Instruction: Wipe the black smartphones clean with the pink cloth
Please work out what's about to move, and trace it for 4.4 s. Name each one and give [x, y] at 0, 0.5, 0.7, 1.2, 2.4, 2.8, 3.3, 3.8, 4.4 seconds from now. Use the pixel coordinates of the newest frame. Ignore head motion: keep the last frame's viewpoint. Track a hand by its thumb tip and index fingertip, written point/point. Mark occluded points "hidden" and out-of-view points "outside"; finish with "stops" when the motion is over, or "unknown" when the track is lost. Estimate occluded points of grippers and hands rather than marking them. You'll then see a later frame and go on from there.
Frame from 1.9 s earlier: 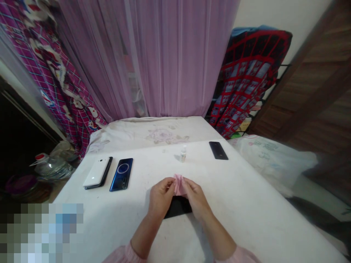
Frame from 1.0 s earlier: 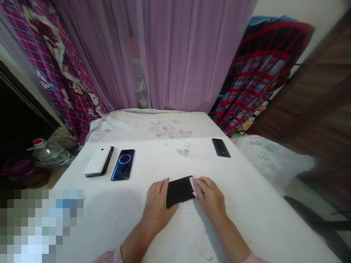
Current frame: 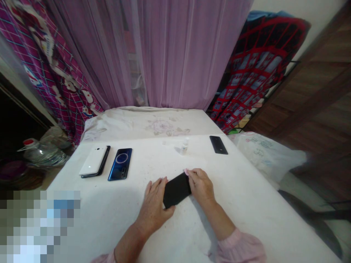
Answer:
black smartphone: [177, 190] [178, 189] [177, 190] [171, 176] [166, 177] [182, 184] [182, 186] [181, 188] [182, 183]
pink cloth: [188, 172] [189, 171] [184, 177] [198, 172] [195, 174] [198, 172] [202, 180] [191, 188] [190, 182]
left hand: [169, 205]/[169, 179] [174, 203]/[175, 184] [174, 202]/[174, 184] [165, 182]/[164, 180] [156, 179]/[158, 177] [168, 195]/[173, 188] [175, 203]/[177, 192] [177, 199]/[172, 180] [176, 192]/[173, 180]
right hand: [190, 175]/[185, 172] [192, 175]/[186, 171] [189, 178]/[183, 174] [200, 175]/[197, 170] [198, 176]/[194, 172] [201, 175]/[197, 170] [204, 182]/[200, 176] [195, 192]/[189, 188] [196, 187]/[189, 182]

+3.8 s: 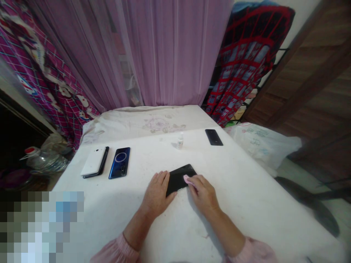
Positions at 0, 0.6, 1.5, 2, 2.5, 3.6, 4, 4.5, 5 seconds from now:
pink cloth: [188, 179] [186, 173] [193, 168] [193, 168] [200, 167] stops
left hand: [175, 191]/[170, 173] [174, 184]/[171, 174] [175, 184]/[171, 176] [175, 184]/[171, 176] [174, 188]/[171, 174] [174, 195]/[164, 174] [175, 193]/[165, 172] [175, 194]/[167, 171] [185, 196]/[173, 168]
right hand: [191, 182]/[185, 179] [192, 177]/[185, 173] [196, 174]/[191, 169] [197, 172]/[193, 168] [202, 169]/[200, 167] [201, 170]/[200, 166] stops

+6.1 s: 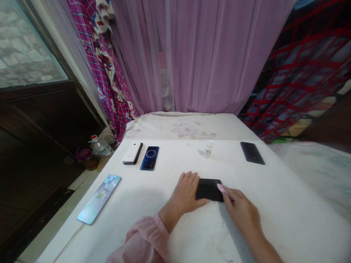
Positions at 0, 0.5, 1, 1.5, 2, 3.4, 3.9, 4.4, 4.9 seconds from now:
pink cloth: [222, 188] [222, 191] [224, 179] [221, 178] [220, 178] [220, 178] [224, 185] [226, 191] [217, 175]
left hand: [210, 203]/[201, 177] [210, 202]/[200, 177] [178, 172]/[169, 156] [137, 157]/[127, 152] [133, 153]/[125, 152] [208, 198]/[203, 178] [208, 197]/[202, 177] [208, 196]/[201, 176] [205, 194]/[200, 176]
right hand: [224, 191]/[219, 184] [225, 192]/[219, 185] [224, 181]/[221, 176] [222, 181]/[218, 176] [222, 180]/[218, 175] [224, 181]/[217, 176] [227, 188]/[220, 183] [228, 194]/[221, 188] [221, 178]/[215, 173]

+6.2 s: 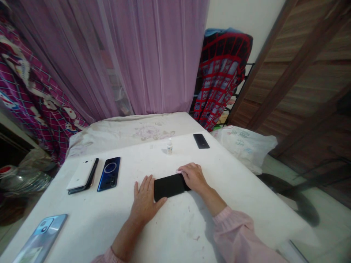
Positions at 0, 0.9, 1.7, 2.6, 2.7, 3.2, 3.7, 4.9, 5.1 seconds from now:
black smartphone: [171, 186] [172, 184] [169, 189] [170, 190] [170, 190] [168, 189] [167, 193] [169, 189] [168, 192]
pink cloth: [179, 172] [185, 179] [169, 168] [170, 167] [173, 168] [179, 172] [183, 170] [170, 169] [186, 174]
left hand: [163, 196]/[155, 178] [156, 186]/[154, 175] [172, 193]/[159, 176] [174, 195]/[160, 176] [173, 196]/[161, 175] [181, 203]/[164, 180] [168, 212]/[161, 184] [171, 201]/[164, 183] [169, 202]/[161, 184]
right hand: [183, 172]/[178, 172] [188, 180]/[181, 179] [169, 167]/[165, 166] [169, 167]/[167, 166] [172, 167]/[169, 166] [180, 173]/[179, 171] [183, 173]/[181, 168] [172, 170]/[168, 169] [186, 175]/[182, 172]

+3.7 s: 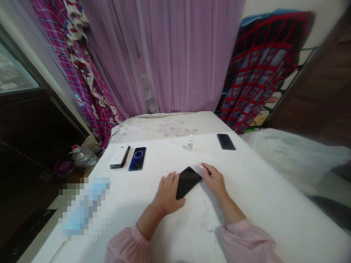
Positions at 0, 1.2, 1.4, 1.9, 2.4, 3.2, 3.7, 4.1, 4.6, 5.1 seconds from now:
pink cloth: [202, 167] [189, 164] [204, 171] [197, 176] [197, 178] [203, 178] [192, 165] [195, 166] [191, 168] [182, 173]
left hand: [183, 200]/[179, 175] [187, 191]/[182, 175] [185, 192]/[179, 175] [177, 195]/[170, 179] [181, 191]/[175, 175] [178, 192]/[175, 173] [177, 193]/[175, 172] [177, 193]/[177, 173] [178, 193]/[177, 173] [179, 196]/[178, 175]
right hand: [202, 168]/[200, 164] [190, 164]/[187, 163] [204, 171]/[201, 168] [199, 178]/[194, 176] [198, 181]/[192, 179] [205, 182]/[200, 176] [196, 167]/[190, 165] [199, 170]/[192, 167] [196, 170]/[189, 168] [186, 176]/[179, 173]

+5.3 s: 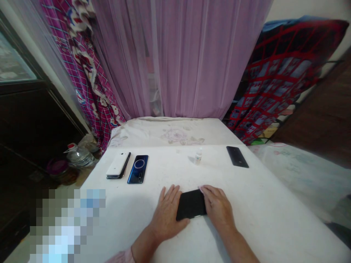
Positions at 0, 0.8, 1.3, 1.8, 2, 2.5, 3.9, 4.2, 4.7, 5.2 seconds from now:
pink cloth: [202, 189] [196, 191] [196, 191] [225, 194] [213, 200] [208, 192] [209, 199] [209, 196] [212, 203] [207, 189]
left hand: [185, 221]/[183, 193] [190, 221]/[184, 192] [186, 218]/[184, 193] [185, 218]/[183, 189] [194, 220]/[189, 190] [201, 216]/[200, 197] [198, 213]/[201, 200] stops
right hand: [207, 193]/[199, 187] [200, 196]/[192, 191] [200, 197]/[193, 191] [225, 195]/[220, 191] [216, 204]/[210, 199] [210, 192]/[204, 190] [213, 203]/[206, 199] [212, 199]/[205, 196] [216, 206]/[209, 205] [210, 191]/[204, 189]

